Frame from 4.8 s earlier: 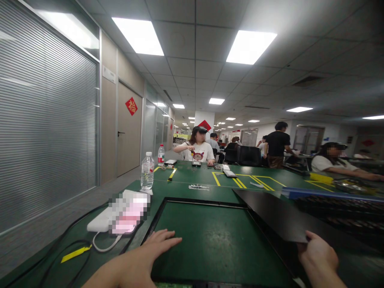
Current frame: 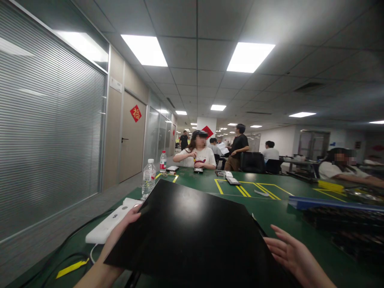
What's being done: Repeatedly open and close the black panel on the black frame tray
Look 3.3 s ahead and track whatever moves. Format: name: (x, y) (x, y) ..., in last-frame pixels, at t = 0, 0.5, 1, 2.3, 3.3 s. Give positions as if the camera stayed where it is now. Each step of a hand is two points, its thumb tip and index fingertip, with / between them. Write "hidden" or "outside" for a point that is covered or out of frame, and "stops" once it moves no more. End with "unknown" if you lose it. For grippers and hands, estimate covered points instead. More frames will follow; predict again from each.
flat black panel: (192, 232) (196, 234) (201, 241) (202, 236) (203, 236)
left hand: (145, 212)/(148, 200) (151, 215)/(151, 203) (153, 219)/(155, 210) (155, 231)/(157, 220) (160, 229)/(162, 220)
right hand: (273, 233)/(271, 226) (275, 230)/(271, 223) (277, 232)/(273, 228) (275, 227)/(269, 229) (266, 237)/(265, 237)

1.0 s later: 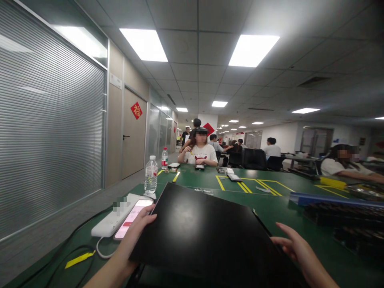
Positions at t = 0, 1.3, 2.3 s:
left hand: (157, 213)/(158, 204) (158, 225)/(160, 215) (164, 223)/(165, 214)
right hand: (280, 226)/(275, 223) (277, 221)/(272, 224) (269, 231)/(267, 232)

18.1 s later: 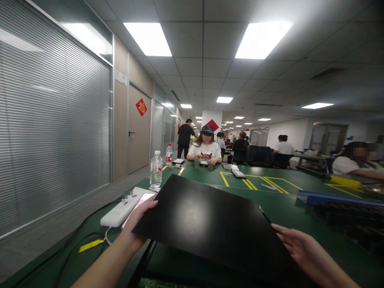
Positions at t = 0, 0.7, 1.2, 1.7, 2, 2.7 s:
flat black panel: (211, 224) (215, 227) stops
left hand: (160, 202)/(165, 192) (169, 207)/(171, 195) (171, 215)/(174, 202) (170, 215)/(173, 202) (170, 213)/(172, 200) (171, 211)/(173, 199)
right hand: (279, 233)/(268, 223) (287, 226)/(284, 223) (287, 228)/(284, 228) (286, 229)/(282, 230) (283, 235)/(281, 235) (286, 236)/(281, 236)

